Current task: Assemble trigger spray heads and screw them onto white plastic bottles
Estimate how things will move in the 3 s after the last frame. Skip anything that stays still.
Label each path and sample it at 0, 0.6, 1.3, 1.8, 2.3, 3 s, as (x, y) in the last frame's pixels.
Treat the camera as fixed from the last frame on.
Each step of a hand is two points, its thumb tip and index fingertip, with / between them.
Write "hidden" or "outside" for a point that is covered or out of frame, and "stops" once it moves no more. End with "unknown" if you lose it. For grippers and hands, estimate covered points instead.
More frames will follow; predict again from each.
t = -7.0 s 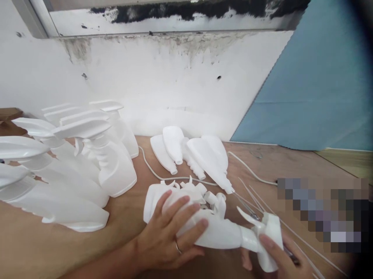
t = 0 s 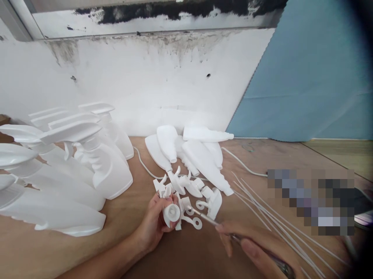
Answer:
white trigger spray head: (171, 212) (171, 215) (173, 216) (171, 216) (171, 210) (166, 199)
metal screwdriver-like tool: (242, 241) (220, 246) (201, 245) hidden hidden (204, 228)
left hand: (175, 198)/(173, 202) (176, 206)/(171, 202) (179, 211)/(173, 208) (177, 210)/(173, 206) (173, 194)/(172, 202) (166, 197)/(165, 190)
right hand: (236, 238)/(216, 235) (210, 241)/(205, 258) (209, 253)/(216, 272) unknown

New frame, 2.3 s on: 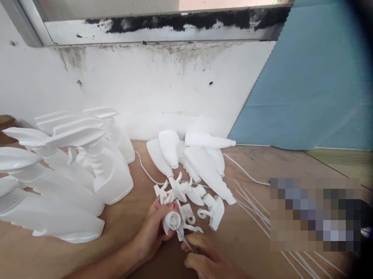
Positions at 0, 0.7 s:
white trigger spray head: (172, 219) (168, 208)
left hand: (174, 202)/(173, 210) (168, 205)/(167, 198)

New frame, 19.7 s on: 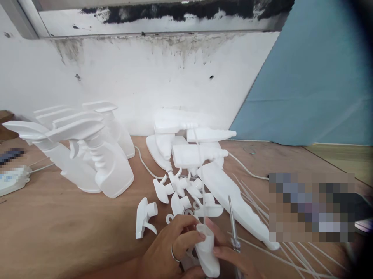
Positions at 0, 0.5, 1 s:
metal screwdriver-like tool: hidden (279, 207) (304, 183)
white plastic bottle: (236, 201) (232, 196) (247, 172)
white trigger spray head with dip tube: (206, 250) (195, 223) (197, 231)
left hand: (210, 277)/(207, 235) (189, 246)/(194, 218) (192, 258)/(196, 226)

